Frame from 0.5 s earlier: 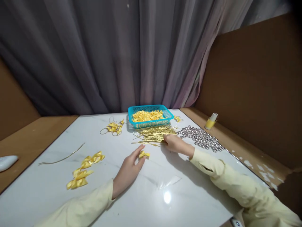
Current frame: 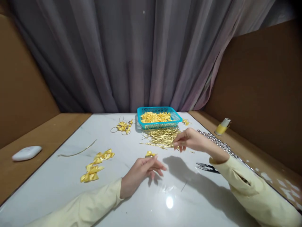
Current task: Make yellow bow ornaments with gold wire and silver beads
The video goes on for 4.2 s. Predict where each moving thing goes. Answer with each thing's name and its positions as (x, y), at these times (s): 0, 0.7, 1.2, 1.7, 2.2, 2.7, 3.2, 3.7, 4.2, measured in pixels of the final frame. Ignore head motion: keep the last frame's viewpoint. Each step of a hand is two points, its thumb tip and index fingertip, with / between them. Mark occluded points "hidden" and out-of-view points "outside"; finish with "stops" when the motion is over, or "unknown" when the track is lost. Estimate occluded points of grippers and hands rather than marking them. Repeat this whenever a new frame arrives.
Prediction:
gold wire: (173, 146) (159, 161) (155, 157) (160, 167) (163, 171) (163, 169) (161, 166) (158, 160) (157, 159)
left hand: (158, 156)/(163, 170) (156, 159)/(159, 156) (158, 157)/(159, 162) (156, 155)/(158, 158) (160, 176)/(159, 180) (159, 173)/(158, 178) (157, 161)/(157, 164) (153, 158)/(153, 161) (153, 159)/(153, 161)
right hand: (173, 144)/(173, 147) (169, 165)/(164, 168) (171, 162)/(173, 168) (164, 176)/(159, 172) (168, 174)/(167, 179) (172, 170)/(170, 171) (170, 166)/(165, 167) (173, 171)/(163, 153) (174, 168)/(164, 156)

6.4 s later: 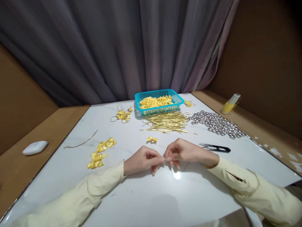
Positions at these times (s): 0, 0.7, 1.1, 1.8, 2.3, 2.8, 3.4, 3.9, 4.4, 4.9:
gold wire: (165, 161) (165, 159) (163, 152) (162, 151) (162, 151) (163, 153) (163, 154) (163, 154) stops
left hand: (165, 159)/(162, 168) (164, 159)/(163, 165) (161, 152)/(162, 156) (161, 148)/(163, 155) (160, 153)/(164, 153) (160, 157)/(162, 157) (161, 156)/(163, 157) stops
right hand: (166, 160)/(167, 164) (167, 159)/(167, 162) (166, 155)/(163, 155) (172, 149)/(162, 151) (172, 153)/(164, 154) (171, 154)/(163, 156) (171, 154)/(163, 156) (172, 154)/(164, 158) (171, 153)/(164, 158) (170, 152)/(165, 157)

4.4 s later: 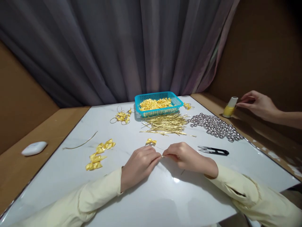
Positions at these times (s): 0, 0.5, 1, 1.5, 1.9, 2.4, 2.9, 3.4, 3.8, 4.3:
yellow ribbon bow: (151, 142) (151, 142) (151, 142) (151, 142) (151, 142) (154, 142) (154, 144) (164, 144) (165, 143) (166, 147)
gold wire: (162, 156) (163, 158) (165, 162) (166, 164) (168, 162) (163, 161) (162, 157) (166, 145) (168, 145) (167, 150)
left hand: (160, 158)/(162, 161) (161, 158)/(164, 161) (164, 164)/(166, 166) (164, 164)/(167, 166) (163, 163)/(166, 164) (154, 148)/(159, 148) (157, 142)/(152, 142) (167, 143)/(165, 146) (166, 141)/(167, 146) (168, 143)/(169, 150)
right hand: (170, 155)/(163, 160) (168, 155)/(164, 159) (169, 161)/(167, 164) (167, 162)/(166, 164) (170, 161)/(169, 162) (168, 160)/(167, 161) (168, 157)/(167, 159) (168, 147)/(168, 146) (170, 145)/(169, 146) (172, 148)/(171, 151)

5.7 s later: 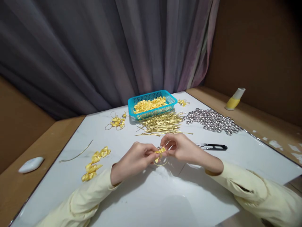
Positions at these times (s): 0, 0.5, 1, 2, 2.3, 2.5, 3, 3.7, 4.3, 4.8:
yellow ribbon bow: (160, 153) (161, 155) (162, 156) (162, 158) (162, 159) (162, 158) (161, 157) (153, 143) stops
gold wire: (161, 162) (162, 162) (162, 163) (163, 165) (162, 165) (162, 165) (161, 164) (156, 147) (154, 149) (154, 153)
left hand: (161, 154)/(160, 160) (162, 154)/(161, 160) (163, 156)/(164, 162) (163, 159)/(162, 168) (164, 159)/(163, 168) (163, 158)/(163, 165) (162, 157)/(163, 163) (152, 144)/(154, 151) (152, 148)/(156, 152) (152, 149)/(154, 155)
right hand: (164, 154)/(163, 149) (164, 154)/(164, 154) (164, 154)/(165, 155) (165, 157)/(164, 157) (167, 157)/(164, 159) (166, 157)/(164, 158) (166, 158)/(162, 155) (163, 138)/(161, 139) (155, 150)/(154, 151) (156, 156)/(161, 158)

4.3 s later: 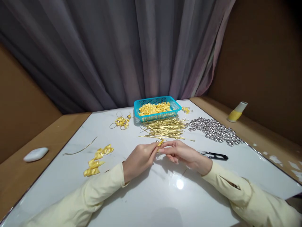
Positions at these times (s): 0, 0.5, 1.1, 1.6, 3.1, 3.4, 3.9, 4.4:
yellow ribbon bow: (159, 144) (160, 145) (159, 148) (160, 152) (161, 153) (161, 148) (158, 142) (160, 150)
gold wire: (159, 150) (159, 154) (166, 154) (161, 159) (162, 159) (158, 149) (161, 147) (165, 155)
left hand: (157, 149)/(160, 153) (157, 149)/(159, 155) (157, 151)/(154, 162) (158, 154)/(157, 164) (162, 155)/(161, 162) (162, 148)/(162, 154) (161, 144)/(159, 149) (164, 149)/(163, 156)
right hand: (160, 151)/(159, 152) (161, 156)/(166, 159) (171, 135)/(174, 144) (170, 135)/(169, 141) (166, 146)/(166, 154) (166, 146)/(168, 155) (166, 149)/(164, 151) (164, 145)/(165, 146)

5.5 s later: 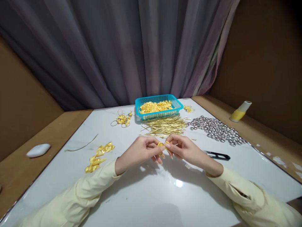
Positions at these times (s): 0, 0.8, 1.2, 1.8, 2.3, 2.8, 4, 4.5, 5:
yellow ribbon bow: (161, 147) (158, 135) (151, 131) (146, 126) (147, 125) (157, 136) (164, 144) stops
gold wire: (163, 148) (160, 141) (152, 135) (146, 129) (146, 129) (154, 140) (160, 149) stops
left hand: (167, 148)/(164, 155) (160, 138)/(158, 142) (153, 130)/(153, 134) (147, 125)/(148, 129) (147, 126)/(150, 129) (156, 137)/(158, 141) (163, 145)/(164, 150) stops
right hand: (165, 144)/(167, 149) (166, 151)/(167, 161) (172, 141)/(169, 138) (169, 182)/(154, 183) (170, 176)/(160, 186) (169, 156)/(167, 156) (176, 151)/(176, 160) stops

